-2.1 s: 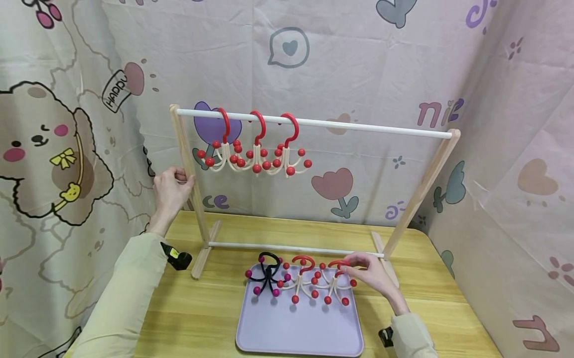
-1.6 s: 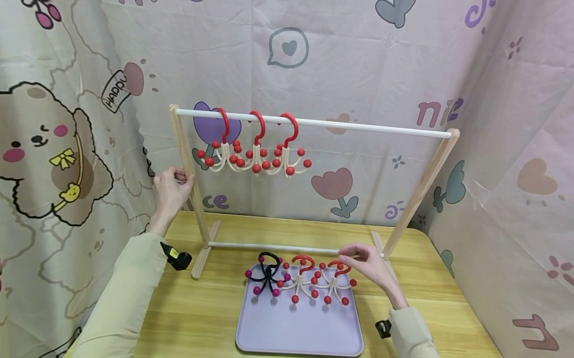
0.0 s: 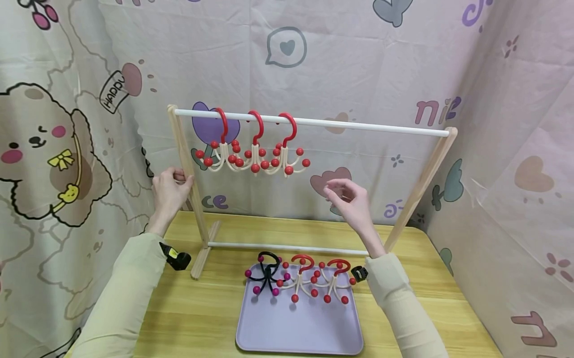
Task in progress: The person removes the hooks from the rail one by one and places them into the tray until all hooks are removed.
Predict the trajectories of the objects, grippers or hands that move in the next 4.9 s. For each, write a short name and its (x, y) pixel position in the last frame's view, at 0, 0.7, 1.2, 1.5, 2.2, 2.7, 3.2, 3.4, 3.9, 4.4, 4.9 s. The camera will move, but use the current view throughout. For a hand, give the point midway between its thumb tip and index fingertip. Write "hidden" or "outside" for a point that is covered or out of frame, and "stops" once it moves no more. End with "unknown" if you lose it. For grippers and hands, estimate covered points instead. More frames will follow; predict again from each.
red and cream multi-prong hook: (284, 151) (284, 151) (284, 151) (284, 151) (284, 151) (287, 150) (291, 147) (291, 147) (295, 145) (294, 151) (291, 187)
right hand: (322, 189) (308, 163) (295, 147) (289, 140) (282, 137) (285, 135) (290, 132) (292, 131) (297, 129) (297, 137) (294, 175)

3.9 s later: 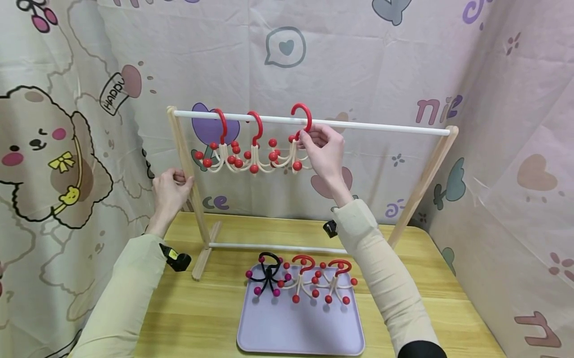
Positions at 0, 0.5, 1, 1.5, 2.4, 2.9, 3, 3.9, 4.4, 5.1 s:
red and cream multi-prong hook: (294, 145) (294, 151) (290, 187) (283, 237) (263, 306) (259, 316) stops
right hand: (296, 129) (296, 137) (294, 176) (285, 228) (264, 298) (260, 308) stops

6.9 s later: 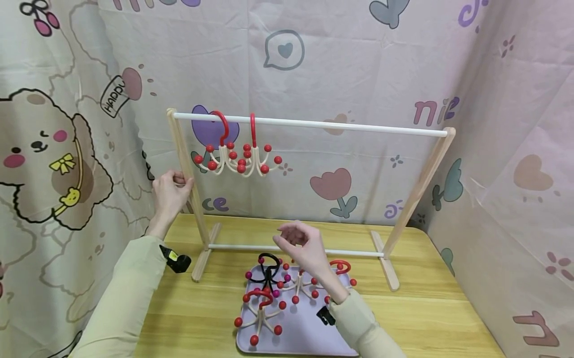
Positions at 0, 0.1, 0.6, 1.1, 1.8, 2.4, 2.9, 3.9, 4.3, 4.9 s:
right hand: (270, 237) (270, 233) (274, 208) (272, 184) (269, 164) (257, 148) (249, 140) (249, 137) (252, 133) (257, 130)

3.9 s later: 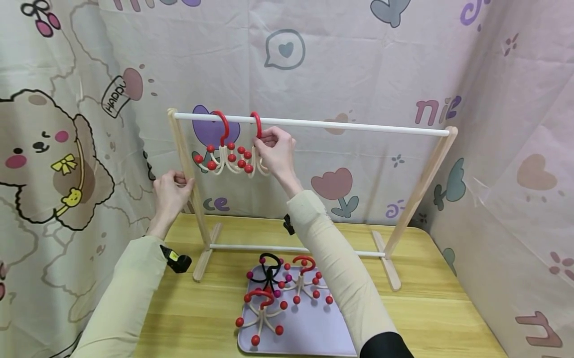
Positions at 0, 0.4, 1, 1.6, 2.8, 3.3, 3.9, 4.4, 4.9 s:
red and cream multi-prong hook: (257, 149) (259, 147) (264, 142) (280, 158) (303, 228) (302, 253) (301, 276) (301, 295) (301, 305)
right hand: (250, 136) (253, 133) (258, 130) (278, 147) (305, 220) (307, 247) (306, 273) (304, 290) (302, 300)

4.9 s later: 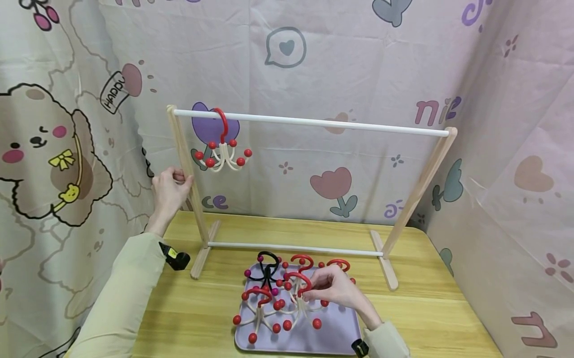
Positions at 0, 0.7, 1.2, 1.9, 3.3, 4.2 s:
red and cream multi-prong hook: (300, 303) (297, 312) stops
right hand: (301, 298) (296, 307) (295, 308) (296, 308) (294, 302) (293, 285)

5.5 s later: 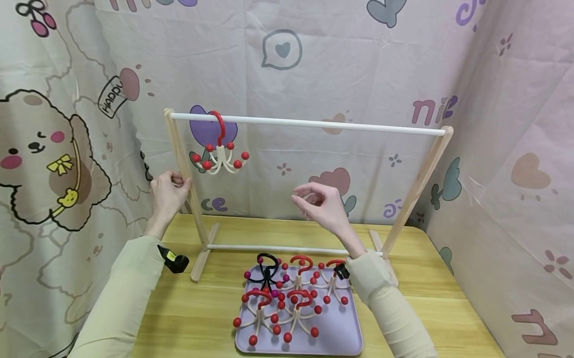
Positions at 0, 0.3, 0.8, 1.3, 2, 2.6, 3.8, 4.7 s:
red and cream multi-prong hook: (221, 149) (221, 149) (221, 149) (221, 149) (221, 149) (221, 149) (231, 146) (265, 182)
right hand: (288, 198) (278, 184) (257, 166) (237, 151) (222, 139) (214, 136) (226, 136) (268, 176)

